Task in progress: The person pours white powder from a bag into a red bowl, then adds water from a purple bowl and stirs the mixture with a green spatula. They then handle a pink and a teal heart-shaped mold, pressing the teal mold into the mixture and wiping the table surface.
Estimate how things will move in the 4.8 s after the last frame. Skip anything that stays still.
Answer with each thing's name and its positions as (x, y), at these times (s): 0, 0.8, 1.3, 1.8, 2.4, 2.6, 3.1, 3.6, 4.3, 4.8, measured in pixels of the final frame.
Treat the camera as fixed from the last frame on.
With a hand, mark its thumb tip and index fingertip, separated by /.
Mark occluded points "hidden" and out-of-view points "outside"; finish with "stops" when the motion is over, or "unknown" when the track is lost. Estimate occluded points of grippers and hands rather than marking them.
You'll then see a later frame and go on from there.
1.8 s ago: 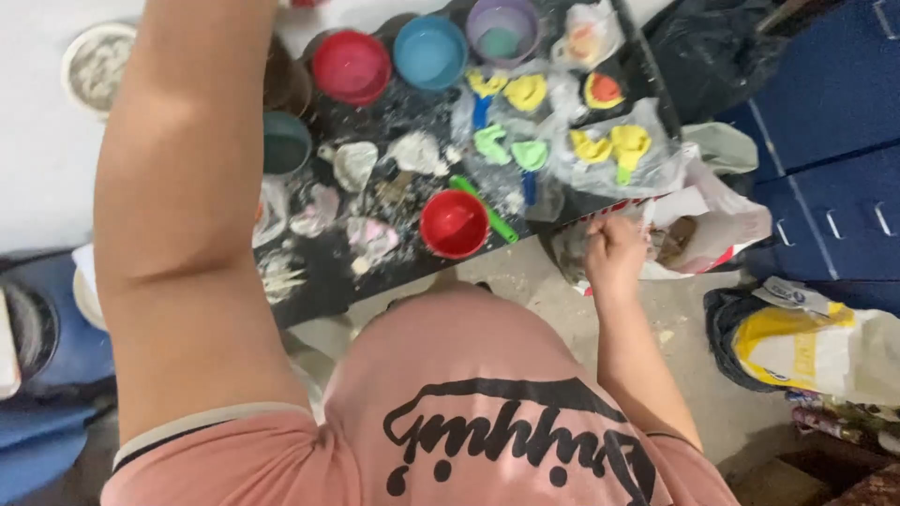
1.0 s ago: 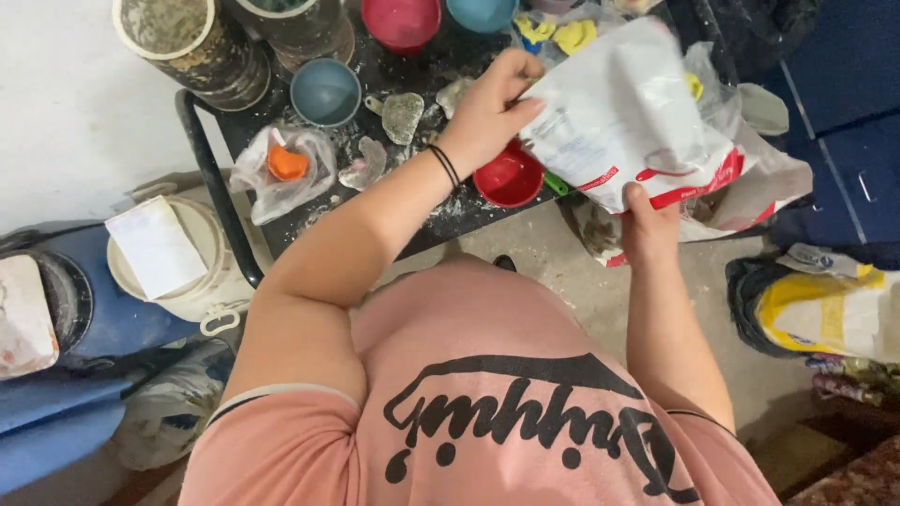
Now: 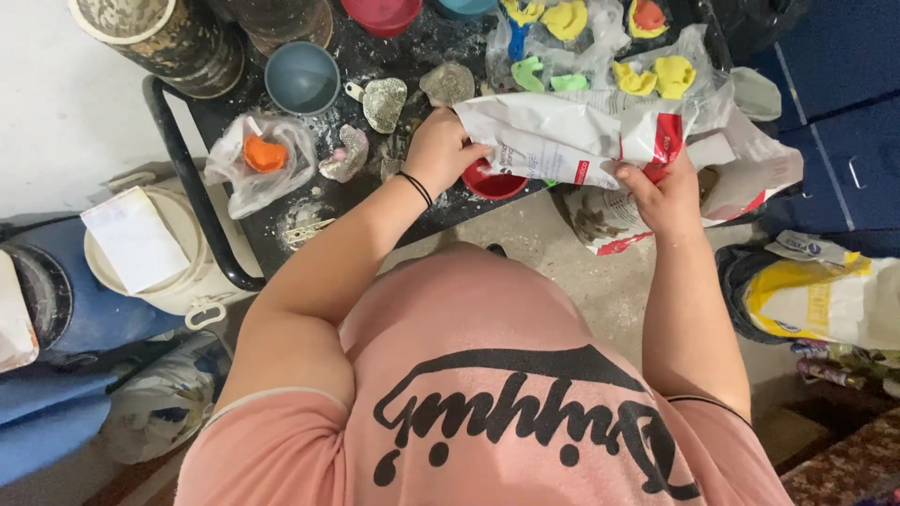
white and red powder bag: (577, 138) (564, 135) (569, 131) (574, 131) (575, 129) (577, 128) (595, 123) (694, 146) (691, 9) (378, 76)
left hand: (492, 148)/(484, 137) (489, 143)/(481, 133) (490, 141)/(478, 128) (490, 144)/(474, 133) (488, 139)/(475, 130) (490, 142)/(473, 131) (517, 117)/(497, 118) (699, 87)/(691, 81) (609, 40)/outside (274, 65)/(275, 95)
right hand: (619, 166)/(644, 139) (618, 160)/(639, 134) (621, 154)/(640, 134) (620, 157)/(639, 140) (616, 160)/(634, 139) (620, 160)/(635, 141) (614, 178)/(623, 160) (616, 188)/(580, 180) (551, 118)/(523, 139) (403, 188)/(384, 191)

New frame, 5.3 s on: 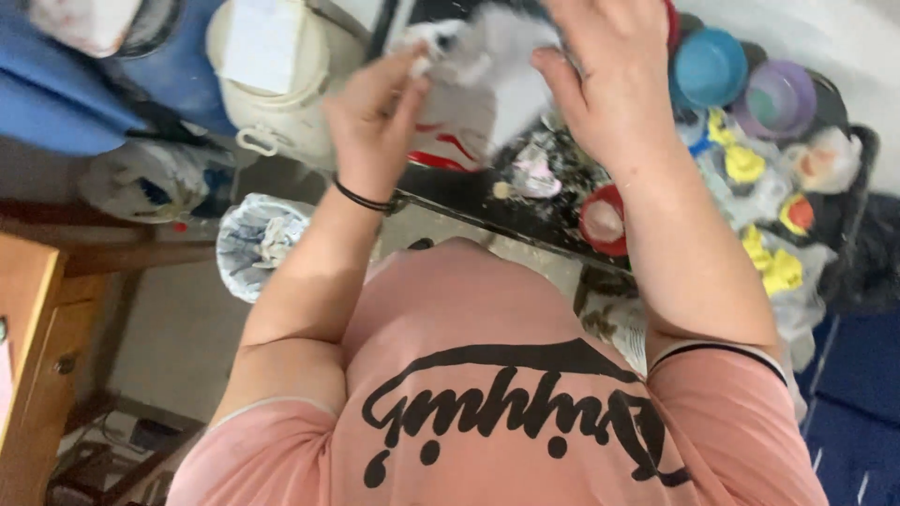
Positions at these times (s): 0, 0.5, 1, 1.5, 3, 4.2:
white and red powder bag: (475, 96) (382, 156) (379, 143) (389, 125) (402, 106) outside
left hand: (422, 78)/(423, 60) (381, 106)/(392, 109) (393, 83)/(380, 83) (389, 74)/(385, 67) (441, 85)/(429, 97) (829, 172)/(883, 144)
right hand: (523, 35)/(513, 2) (429, 70)/(404, 60) (399, 78)/(393, 69) (390, 58)/(396, 57) (468, 60)/(456, 73) outside

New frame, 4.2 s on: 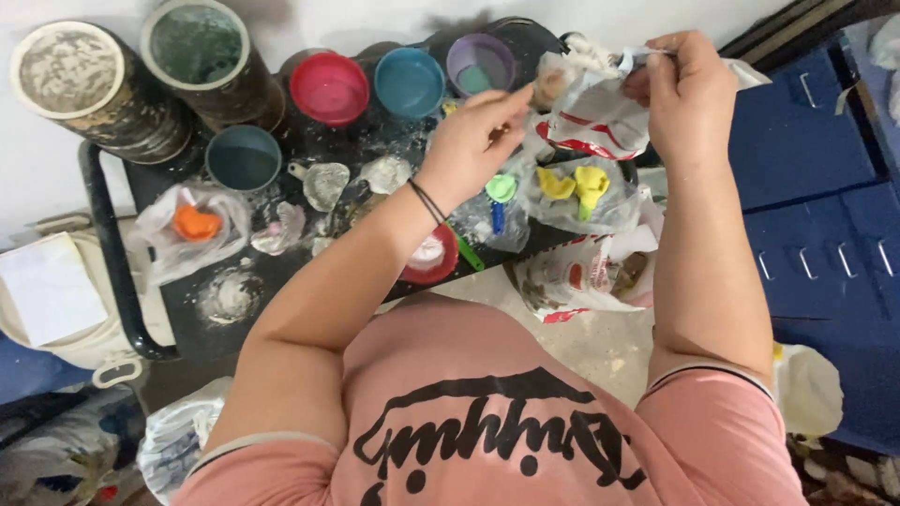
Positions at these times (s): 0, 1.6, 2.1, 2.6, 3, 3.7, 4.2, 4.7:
white and red powder bag: (605, 110) hidden (506, 17) (487, 27) stops
red mixing bowl: (427, 253) (427, 253) (427, 253) (427, 253) (427, 253) (421, 251) (433, 248) (421, 197)
purple bowl: (481, 67) (481, 67) (481, 67) (481, 67) (481, 67) (476, 64) (480, 62) (506, 142)
left hand: (518, 130)/(533, 88) (359, 246)/(361, 226) (367, 247)/(371, 231) (295, 212)/(294, 200) (327, 207)/(325, 190) (406, 262)/(400, 243) (411, 269)/(410, 246) (385, 200)/(398, 190)

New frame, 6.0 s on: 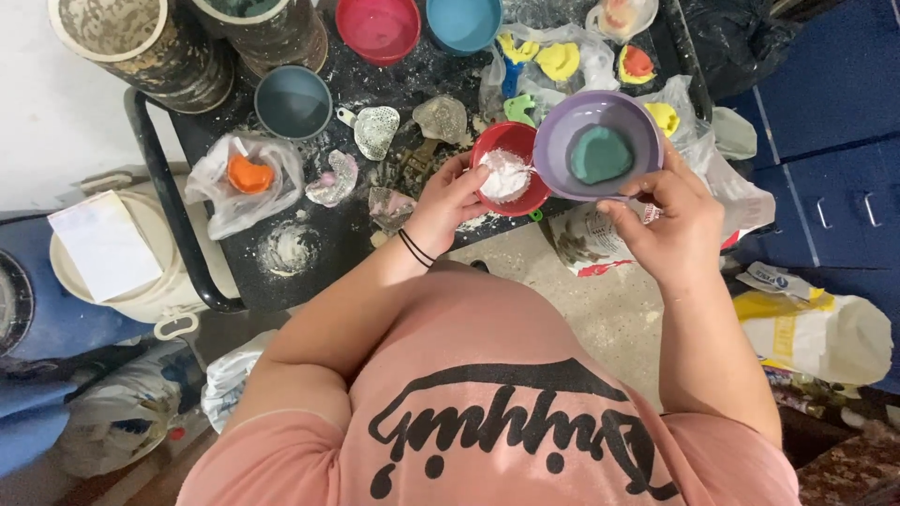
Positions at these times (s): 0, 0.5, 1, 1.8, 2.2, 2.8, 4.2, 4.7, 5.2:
red mixing bowl: (509, 169) (503, 171) (504, 170) (463, 189) (447, 177) (457, 166) (495, 187) (489, 180) (495, 185)
purple bowl: (598, 146) (597, 144) (600, 141) outside outside (547, 15) stops
green spatula: (536, 215) (536, 215) (536, 215) (536, 215) (536, 215) (514, 172) (476, 187) (487, 193) (474, 183)
left hand: (488, 166)/(487, 155) (483, 168)/(481, 156) (482, 167)/(482, 155) (420, 173)/(456, 164) (409, 180)/(434, 150) (414, 154)/(452, 134) (469, 148)/(499, 154) (461, 141)/(485, 146) (471, 141)/(496, 148)
right hand: (603, 197)/(631, 185) (607, 199)/(632, 186) (609, 188)/(636, 179) (556, 14)/(571, 19) (561, 24)/(567, 6) (515, 198)/(532, 193) (535, 171)/(535, 191) (549, 177)/(547, 194) (533, 169)/(534, 185)

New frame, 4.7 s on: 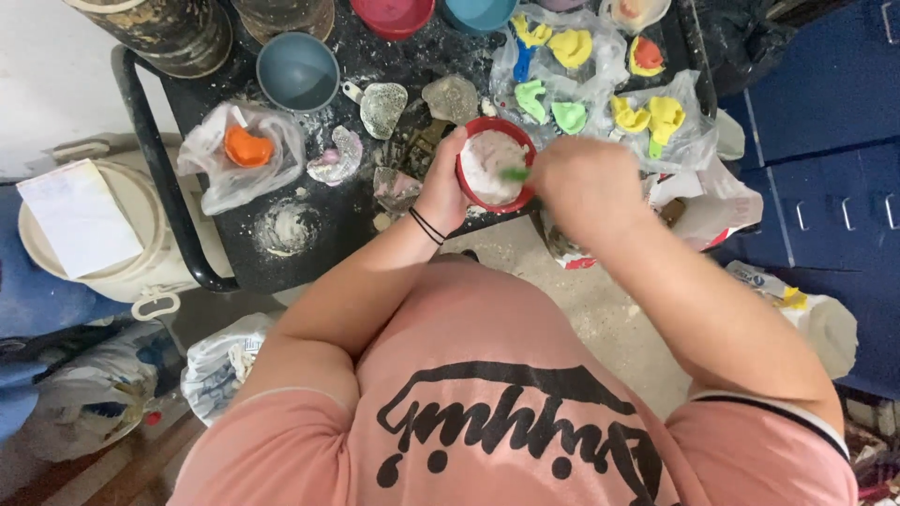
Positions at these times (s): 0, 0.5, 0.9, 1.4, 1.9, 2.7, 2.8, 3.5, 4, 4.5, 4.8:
red mixing bowl: (496, 164) (503, 170) (502, 168) (497, 166) (510, 175) (512, 165) (519, 175) (519, 165) (492, 138) (508, 140) (504, 137)
green spatula: (516, 174) (513, 157) (555, 152) (550, 207) (592, 211) (612, 197) (614, 196) (596, 165) (526, 185) (595, 176) (570, 224)
left hand: (471, 122)/(494, 129) (481, 123)/(505, 132) (481, 123)/(504, 133) (478, 121)/(500, 132) (493, 132)/(514, 138) (504, 134)/(516, 114) (513, 145)/(523, 129) (508, 156)/(521, 119) (483, 113)/(475, 96) (488, 115)/(494, 103) (489, 119)/(487, 89)
right hand: (561, 163)/(559, 181) (545, 155)/(545, 171) (558, 144)/(554, 164) (553, 178)/(549, 194) (547, 162)/(555, 171) (552, 169)/(560, 177) (556, 158)/(571, 156) (578, 132)/(584, 131) (509, 196)/(515, 194) (555, 185)/(537, 155) (510, 203)/(499, 176)

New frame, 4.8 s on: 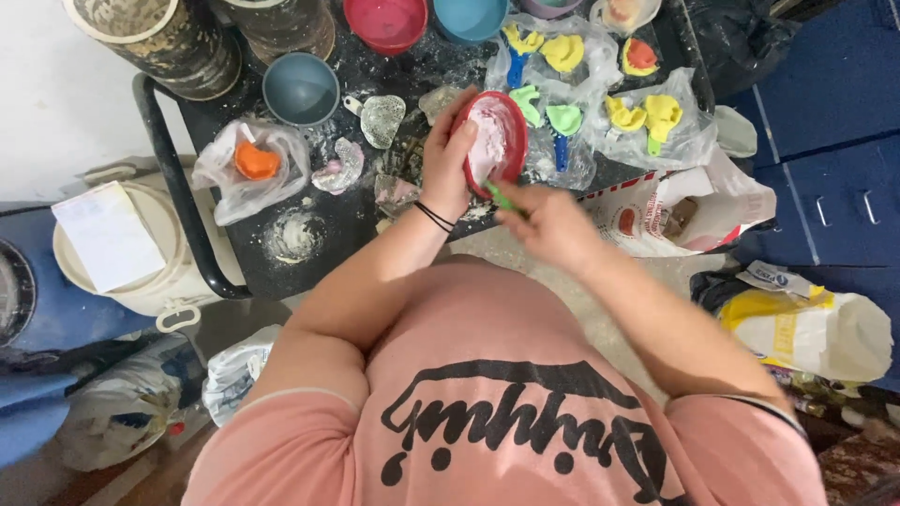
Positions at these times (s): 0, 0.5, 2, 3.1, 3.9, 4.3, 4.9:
red mixing bowl: (492, 143) (494, 157) (493, 142) (498, 148) (522, 163) (492, 153) (507, 142)
green spatula: (502, 200) (522, 156) (511, 185) (549, 125) (547, 127) (494, 201) (504, 212)
left hand: (476, 126)/(475, 98) (481, 139)/(486, 102) (480, 143)/(465, 100) (489, 136)/(499, 102) (518, 139)/(508, 119) (477, 151)/(469, 105) (504, 128)/(499, 84)
right hand: (502, 206)/(490, 181) (523, 172)/(520, 165) (522, 193)/(510, 192) (557, 139)/(556, 121) (588, 111)/(557, 104) (500, 209)/(498, 228) (500, 224)/(500, 180)

